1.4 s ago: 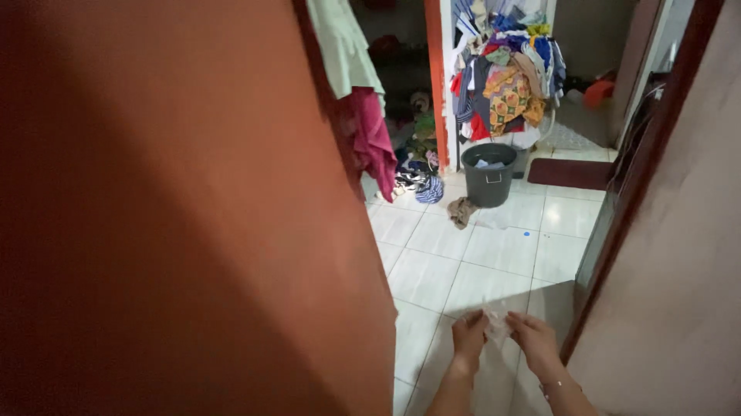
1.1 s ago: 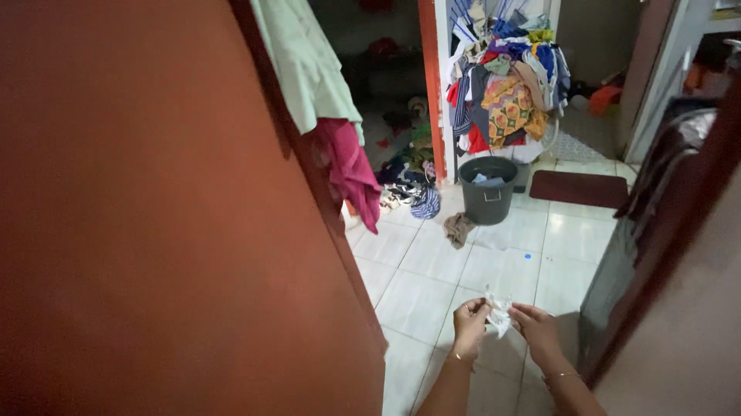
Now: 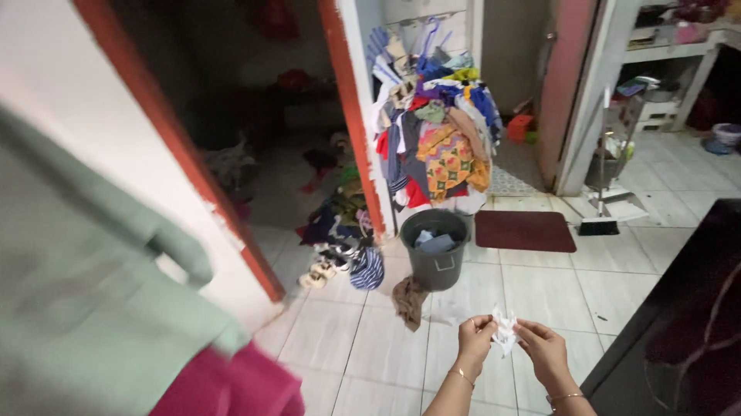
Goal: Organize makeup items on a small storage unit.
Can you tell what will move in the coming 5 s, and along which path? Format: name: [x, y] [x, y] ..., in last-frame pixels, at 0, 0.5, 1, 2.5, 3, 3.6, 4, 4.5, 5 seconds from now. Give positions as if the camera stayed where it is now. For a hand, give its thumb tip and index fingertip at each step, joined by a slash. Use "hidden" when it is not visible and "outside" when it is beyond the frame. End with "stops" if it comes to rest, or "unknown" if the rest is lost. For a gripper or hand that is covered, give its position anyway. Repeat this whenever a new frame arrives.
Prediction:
crumpled white tissue: [504, 330] [505, 251] [537, 211] [683, 147] [719, 121] [736, 102] [710, 96] [671, 82] [629, 87]
left hand: [494, 321]/[494, 317] [500, 243]/[501, 243] [532, 205]/[535, 206] [679, 140]/[681, 142] [716, 112]/[717, 115] [733, 94]/[734, 96] [706, 90]/[708, 91] [668, 79]/[667, 81] [626, 80]/[623, 84]
right hand: [519, 325]/[516, 320] [516, 248]/[514, 246] [549, 209]/[549, 208] [695, 144]/[697, 146] [729, 123]/[729, 125] outside [718, 93]/[716, 94] [677, 78]/[675, 79] [631, 84]/[628, 85]

